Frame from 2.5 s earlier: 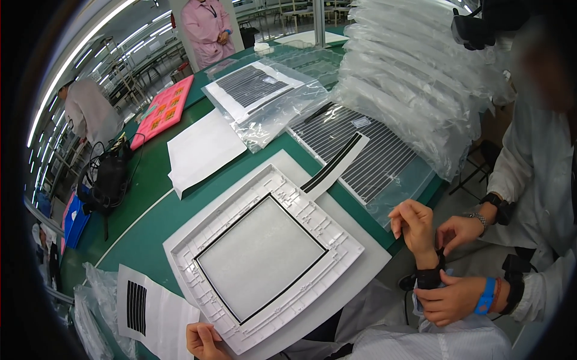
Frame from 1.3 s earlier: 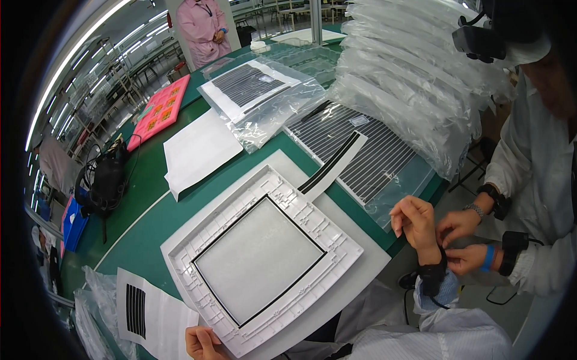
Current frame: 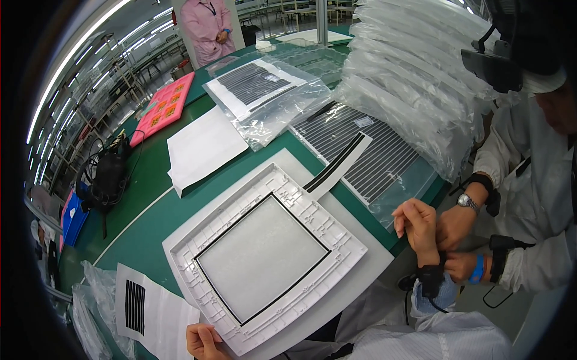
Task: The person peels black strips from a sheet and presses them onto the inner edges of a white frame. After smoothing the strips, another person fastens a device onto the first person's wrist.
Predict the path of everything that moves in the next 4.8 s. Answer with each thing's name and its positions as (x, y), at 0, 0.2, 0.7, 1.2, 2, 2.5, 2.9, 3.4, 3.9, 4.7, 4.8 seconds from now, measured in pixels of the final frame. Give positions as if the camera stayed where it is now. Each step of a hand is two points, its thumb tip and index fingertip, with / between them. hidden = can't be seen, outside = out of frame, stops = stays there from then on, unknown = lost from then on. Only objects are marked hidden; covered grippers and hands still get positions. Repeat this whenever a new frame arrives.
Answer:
left hand: (198, 327)/(212, 333) (199, 325)/(212, 332) (215, 320)/(222, 321) (217, 319)/(224, 320) (215, 320)/(223, 320) (210, 320)/(221, 323) (212, 318)/(222, 320) (208, 321)/(220, 327) (201, 322)/(212, 331) (207, 318)/(218, 327) (208, 317)/(218, 325)

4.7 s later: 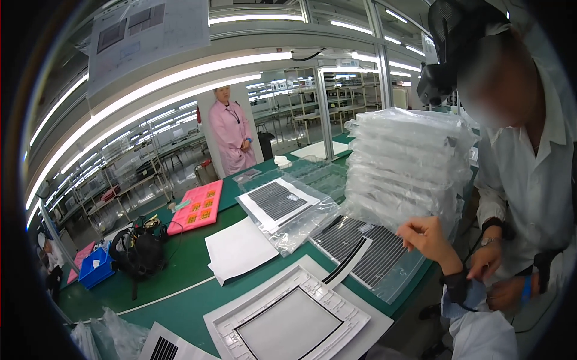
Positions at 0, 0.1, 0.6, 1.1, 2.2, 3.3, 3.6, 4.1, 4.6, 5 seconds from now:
narrow white backing sheet with black strips: (349, 262) (349, 262) (349, 262) (356, 257) (305, 329) (281, 332) (278, 335) (283, 337) (302, 342) (312, 319)
thin black adhesive strip: hidden hidden hidden hidden hidden hidden hidden hidden (351, 310) (390, 282)
left hand: outside outside outside outside outside/(308, 359) outside/(314, 359) outside outside outside (261, 350)/(260, 350)
right hand: (401, 232)/(400, 238) (397, 229)/(397, 235) (352, 285)/(348, 279) (338, 283)/(335, 280) outside/(322, 359) (322, 354)/(315, 353) (318, 359)/(313, 358) outside/(315, 359) (383, 281)/(381, 284) (435, 251)/(431, 254)

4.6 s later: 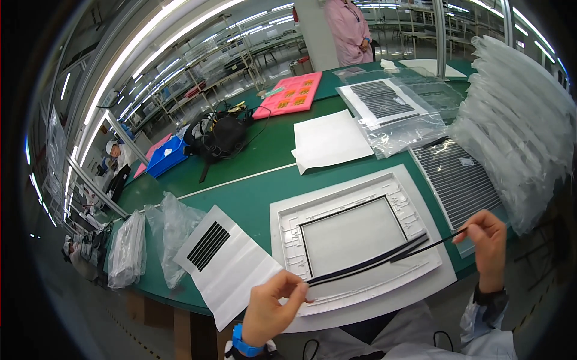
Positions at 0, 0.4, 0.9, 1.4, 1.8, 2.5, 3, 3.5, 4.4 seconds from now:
narrow white backing sheet with black strips: (370, 265) (385, 241) (381, 263) (397, 267) (397, 257) (366, 266) (361, 280) (360, 290) (449, 204)
thin black adhesive strip: (428, 246) (473, 234) (390, 273) (365, 292) (382, 272) (359, 276) (361, 285) hidden hidden
left hand: (306, 287)/(305, 288) (320, 260)/(318, 259) (331, 284)/(330, 282) (339, 290)/(341, 288) (350, 285)/(352, 284) (320, 288)/(323, 284) (309, 302)/(311, 296) (307, 308)/(311, 301) (258, 344)/(288, 341)
right hand: (472, 228)/(469, 231) (523, 226)/(519, 227) (413, 281)/(405, 276) (368, 306)/(365, 291) (371, 295)/(370, 290) (414, 267)/(416, 244) (399, 266)/(396, 224) (380, 276)/(363, 244) unknown

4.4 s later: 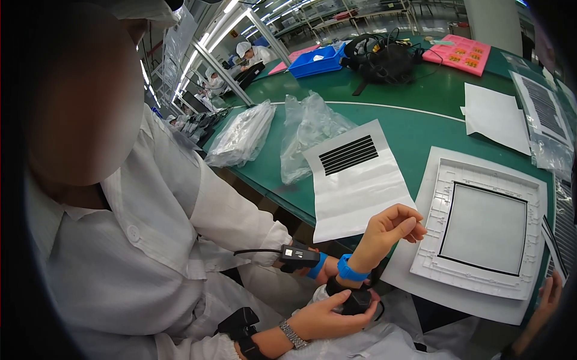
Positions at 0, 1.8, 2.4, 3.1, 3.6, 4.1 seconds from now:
left hand: (346, 278)/(375, 290) (353, 203)/(356, 202) (394, 211)/(403, 220) (394, 221)/(402, 230) (348, 195)/(359, 197) (323, 197)/(332, 200)

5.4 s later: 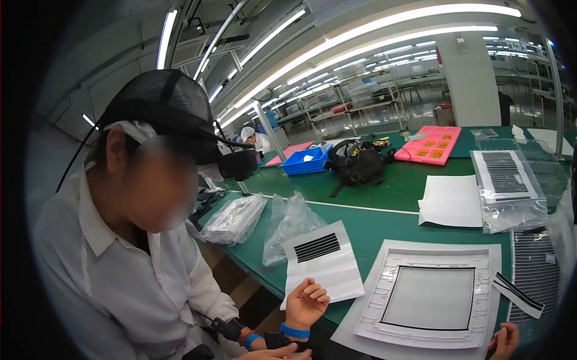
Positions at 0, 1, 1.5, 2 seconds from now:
left hand: (305, 280)/(308, 281) outside (315, 351)/(326, 351) (308, 347)/(305, 345)

